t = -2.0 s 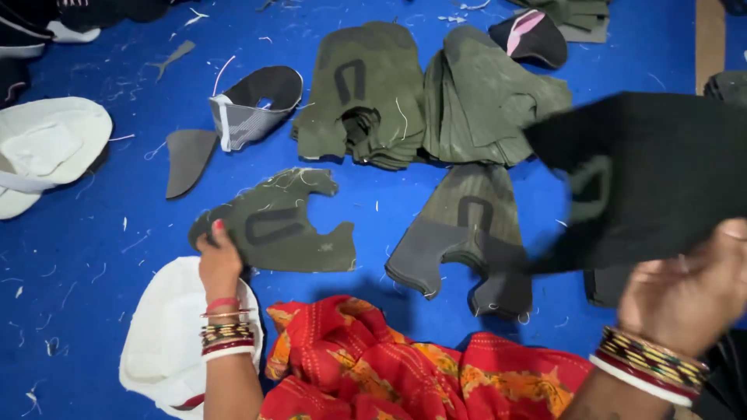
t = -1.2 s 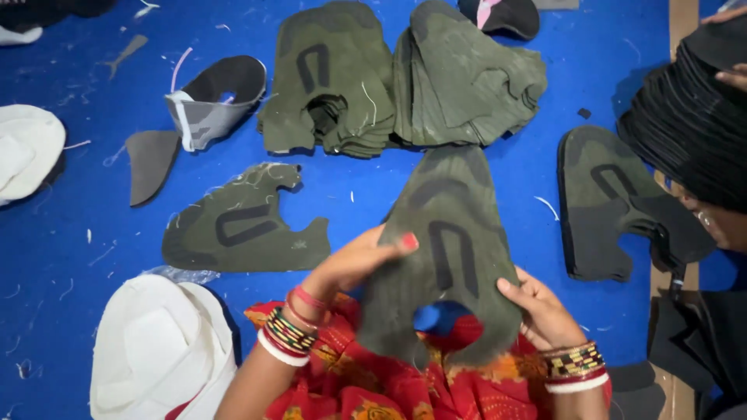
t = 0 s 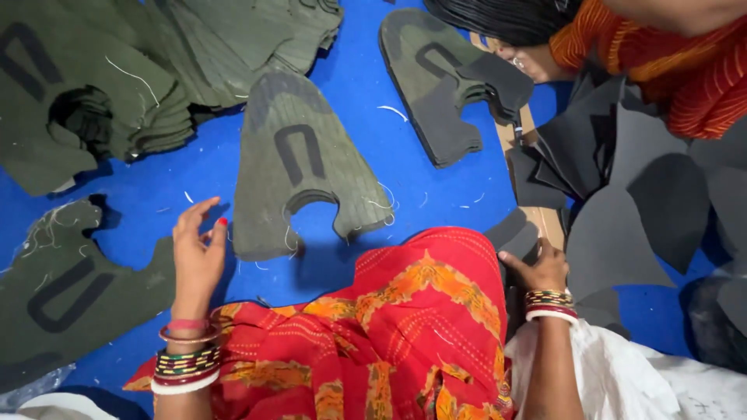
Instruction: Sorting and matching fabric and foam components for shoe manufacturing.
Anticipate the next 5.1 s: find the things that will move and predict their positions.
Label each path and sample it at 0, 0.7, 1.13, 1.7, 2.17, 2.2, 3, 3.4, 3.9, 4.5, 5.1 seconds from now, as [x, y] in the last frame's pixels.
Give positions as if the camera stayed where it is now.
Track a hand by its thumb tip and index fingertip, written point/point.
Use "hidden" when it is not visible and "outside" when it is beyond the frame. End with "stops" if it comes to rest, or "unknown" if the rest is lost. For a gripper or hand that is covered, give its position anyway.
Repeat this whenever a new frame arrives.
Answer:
dark grey foam heel piece: [516, 237] [375, 223] [359, 189] [348, 197] stops
large bunch of black U-shaped strips: hidden hidden hidden hidden hidden hidden [378, 53] [378, 53] [378, 53] [376, 43] outside
left hand: [226, 224]/[220, 200] [362, 251]/[355, 199] [330, 220]/[314, 194] [340, 249]/[321, 216] [342, 252]/[337, 243] [342, 251]/[337, 243] [277, 247]/[269, 230] [182, 255]/[179, 240] [176, 275]/[175, 257] [179, 319]/[195, 320] [176, 266]/[177, 248]
right hand: [510, 250]/[541, 243] [376, 261]/[366, 239] [388, 192]/[389, 180] [376, 199]/[377, 188] [379, 204]/[381, 190] [379, 204]/[381, 190] [313, 212]/[311, 174] [422, 116]/[441, 94] [423, 75]/[438, 62] [353, 50]/outside [319, 14]/outside

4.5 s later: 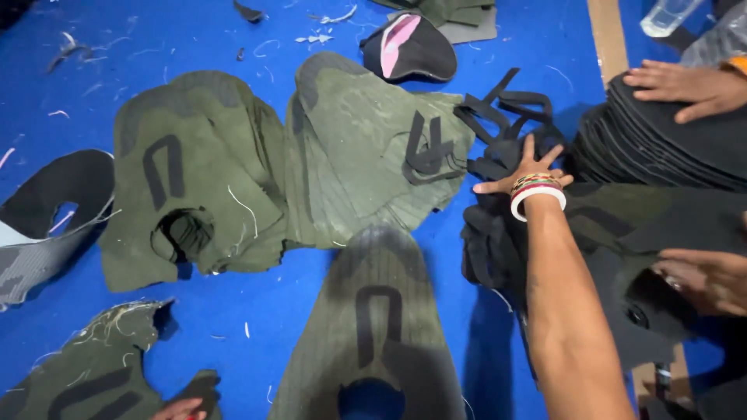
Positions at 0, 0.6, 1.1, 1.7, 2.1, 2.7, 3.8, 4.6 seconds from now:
large bunch of black U-shaped strips: [508, 192] [474, 140] [257, 273] [263, 272] [257, 300] [258, 306] [261, 285] [249, 273]
small bunch of black U-shaped strips: [510, 107] [510, 107] [510, 107] [510, 107] [525, 102] [549, 121] [521, 141] [257, 250]
left hand: [200, 398]/[215, 400] [209, 408]/[220, 382] [223, 315]/[213, 295] [284, 312]/[269, 277] [269, 323]/[260, 305] [273, 322]/[271, 311] [282, 317]/[265, 282] [207, 312]/[207, 287]
right hand: [477, 187]/[534, 130] [460, 168]/[487, 130] [228, 287]/[298, 250] [425, 163]/[429, 154] [486, 139]/[515, 68] [523, 131]/[555, 108] [504, 161]/[524, 151] [250, 287]/[275, 237]

